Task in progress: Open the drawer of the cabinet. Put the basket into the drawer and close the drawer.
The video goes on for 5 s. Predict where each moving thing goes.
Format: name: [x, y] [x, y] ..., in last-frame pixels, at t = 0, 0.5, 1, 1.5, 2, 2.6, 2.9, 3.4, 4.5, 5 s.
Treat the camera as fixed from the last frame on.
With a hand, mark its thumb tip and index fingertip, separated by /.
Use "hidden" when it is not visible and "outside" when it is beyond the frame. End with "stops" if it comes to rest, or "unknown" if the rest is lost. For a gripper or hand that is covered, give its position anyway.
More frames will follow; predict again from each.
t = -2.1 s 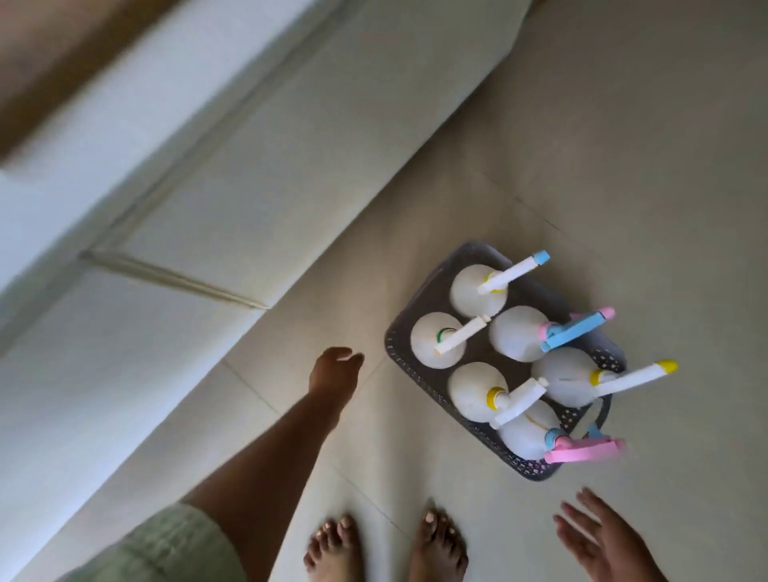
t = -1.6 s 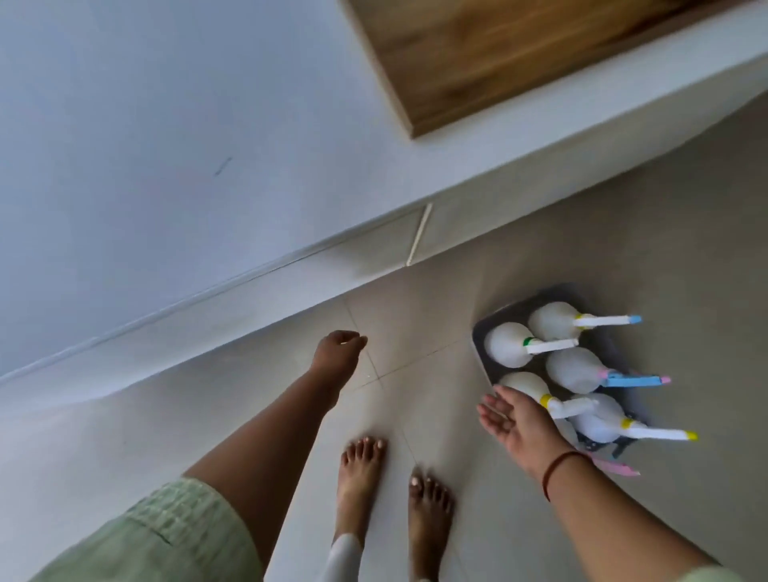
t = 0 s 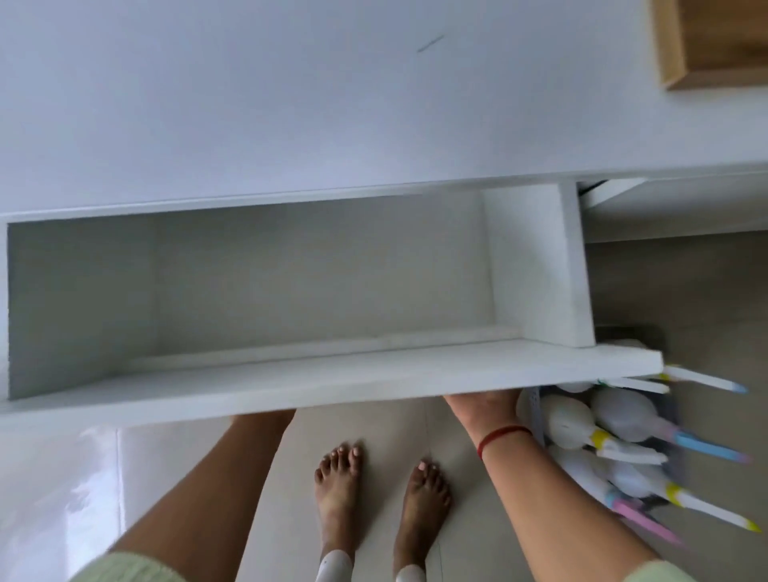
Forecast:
gray basket of spray bottles: [606, 426] [606, 426] [606, 426] [606, 426] [606, 426] [615, 422] [604, 417] [670, 444] outside [559, 397]
white cabinet drawer: [312, 306] [299, 321] [287, 336] [349, 383] stops

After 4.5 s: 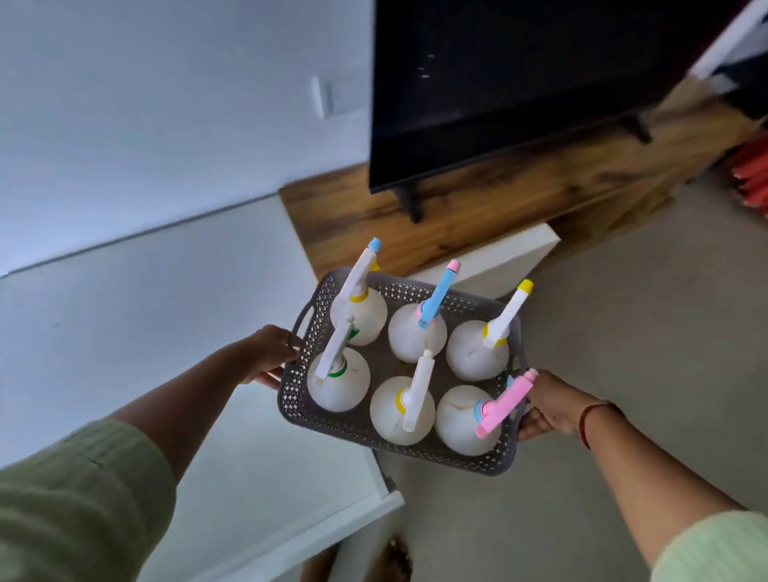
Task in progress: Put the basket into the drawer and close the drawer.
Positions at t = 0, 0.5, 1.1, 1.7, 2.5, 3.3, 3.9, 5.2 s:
gray basket of spray bottles: [403, 372] [248, 425] [209, 467] [219, 463] [247, 456] stops
white cabinet drawer: [270, 492] [270, 492] [270, 492] [270, 492] [270, 492] [270, 492] [259, 450] [252, 426]
left hand: [292, 354]/[304, 351] [120, 476]/[144, 457] [94, 546]/[115, 521] [132, 538]/[142, 522] [176, 509]/[182, 498] [157, 535]/[154, 544] outside/[187, 574] [159, 527]/[95, 554]
right hand: [509, 379]/[501, 398] [354, 387]/[347, 405] [314, 427]/[307, 417] [307, 427]/[303, 423] [317, 429]/[316, 424] [308, 425]/[316, 423] [328, 510]/[358, 491] [306, 451]/[304, 447]

